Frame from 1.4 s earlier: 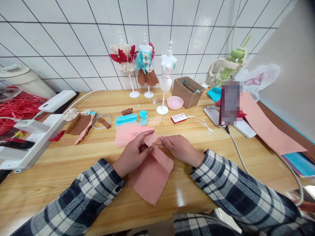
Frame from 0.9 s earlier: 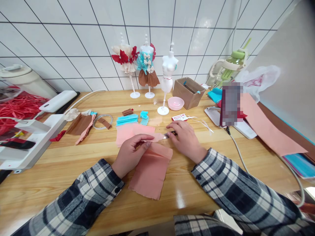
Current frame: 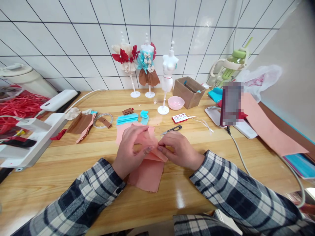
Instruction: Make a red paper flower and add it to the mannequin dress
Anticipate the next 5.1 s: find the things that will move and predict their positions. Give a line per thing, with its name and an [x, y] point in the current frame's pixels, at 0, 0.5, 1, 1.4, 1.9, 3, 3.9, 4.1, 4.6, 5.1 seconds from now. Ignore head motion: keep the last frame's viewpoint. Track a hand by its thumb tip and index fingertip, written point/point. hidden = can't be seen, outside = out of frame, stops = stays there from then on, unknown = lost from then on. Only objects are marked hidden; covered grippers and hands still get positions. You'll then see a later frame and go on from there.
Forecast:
long pink crepe paper strip: [149, 161] [150, 161] [156, 145] [154, 147] [148, 145] [149, 138] [142, 144] [144, 145] [146, 146] [146, 146]
small metal thread snips: [172, 130] [172, 130] [172, 130] [172, 130] [172, 130] [172, 130] [169, 130] [169, 135] [165, 138] [165, 138]
left hand: [152, 146]/[149, 130] [153, 147]/[153, 146] [146, 145]/[149, 144] [140, 149]/[144, 145] [143, 145]/[138, 111] [147, 124]/[149, 128] [140, 124]/[142, 122] [141, 124]/[143, 124] [143, 126]/[145, 125] [144, 126]/[146, 125]
right hand: [159, 148]/[161, 150] [157, 151]/[158, 142] [178, 135]/[176, 136] [183, 121]/[182, 121] [173, 131]/[172, 131] [184, 116]/[179, 116] [172, 131]/[171, 138] [171, 128]/[174, 143] [167, 131]/[169, 145] [166, 133]/[169, 145]

